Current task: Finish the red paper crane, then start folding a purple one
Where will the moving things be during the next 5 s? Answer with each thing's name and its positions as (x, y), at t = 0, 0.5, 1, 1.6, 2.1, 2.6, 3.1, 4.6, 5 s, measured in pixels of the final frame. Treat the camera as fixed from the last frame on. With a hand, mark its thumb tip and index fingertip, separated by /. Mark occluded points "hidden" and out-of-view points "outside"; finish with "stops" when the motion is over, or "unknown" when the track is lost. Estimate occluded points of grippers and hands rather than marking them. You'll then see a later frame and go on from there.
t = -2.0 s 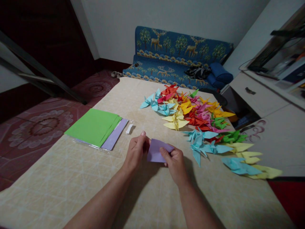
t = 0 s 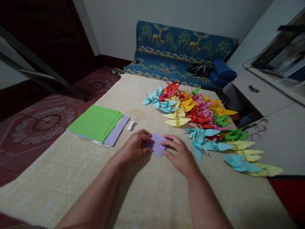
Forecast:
folded purple origami paper: (157, 144) (159, 145) (158, 149) (156, 135) (157, 136) (157, 137) (157, 146) stops
left hand: (153, 149)/(155, 144) (151, 146)/(155, 139) (154, 145)/(157, 133) (152, 133)/(152, 131) (153, 134)/(153, 132) (153, 135)/(153, 133) (150, 145)/(154, 143) (149, 149)/(149, 151) (149, 149)/(149, 151)
right hand: (165, 151)/(160, 145) (166, 153)/(161, 138) (166, 146)/(165, 135) (166, 146)/(164, 135) (168, 145)/(165, 134) (165, 147)/(162, 138) (163, 151)/(157, 151) (163, 145)/(162, 149) (163, 145)/(162, 149)

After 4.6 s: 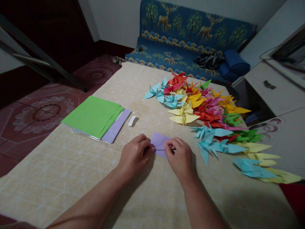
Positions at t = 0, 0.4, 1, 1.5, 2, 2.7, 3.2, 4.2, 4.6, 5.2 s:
folded purple origami paper: (161, 145) (160, 145) (160, 145) (161, 145) (161, 145) (161, 145) (161, 145) (161, 146) (152, 148) (149, 152)
left hand: (152, 148)/(152, 150) (152, 147)/(151, 150) (152, 146)/(151, 150) (151, 148)/(159, 146) (150, 148)/(159, 147) (148, 149)/(154, 148) (147, 149)/(149, 145) unknown
right hand: (167, 144)/(166, 148) (167, 144)/(166, 148) (167, 144)/(166, 147) (168, 143)/(168, 145) (169, 147)/(164, 143) (170, 154)/(164, 144) (170, 145)/(176, 134) (167, 146)/(172, 149) (164, 147)/(162, 153) (161, 148)/(160, 139)

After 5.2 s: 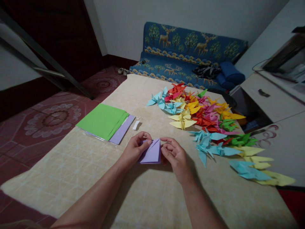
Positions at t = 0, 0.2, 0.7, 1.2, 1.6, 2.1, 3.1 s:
folded purple origami paper: (151, 152) (151, 152) (152, 154) (153, 160) (152, 157) (153, 157) (153, 160)
left hand: (154, 141)/(150, 142) (154, 141)/(150, 141) (154, 143)/(152, 144) (153, 151)/(156, 151) (157, 172)/(155, 160) (153, 165)/(155, 165) (150, 163)/(150, 168)
right hand: (162, 148)/(161, 140) (161, 149)/(160, 140) (162, 152)/(157, 147) (163, 156)/(155, 157) (163, 156)/(156, 156) (163, 157)/(158, 156) (161, 158)/(158, 159)

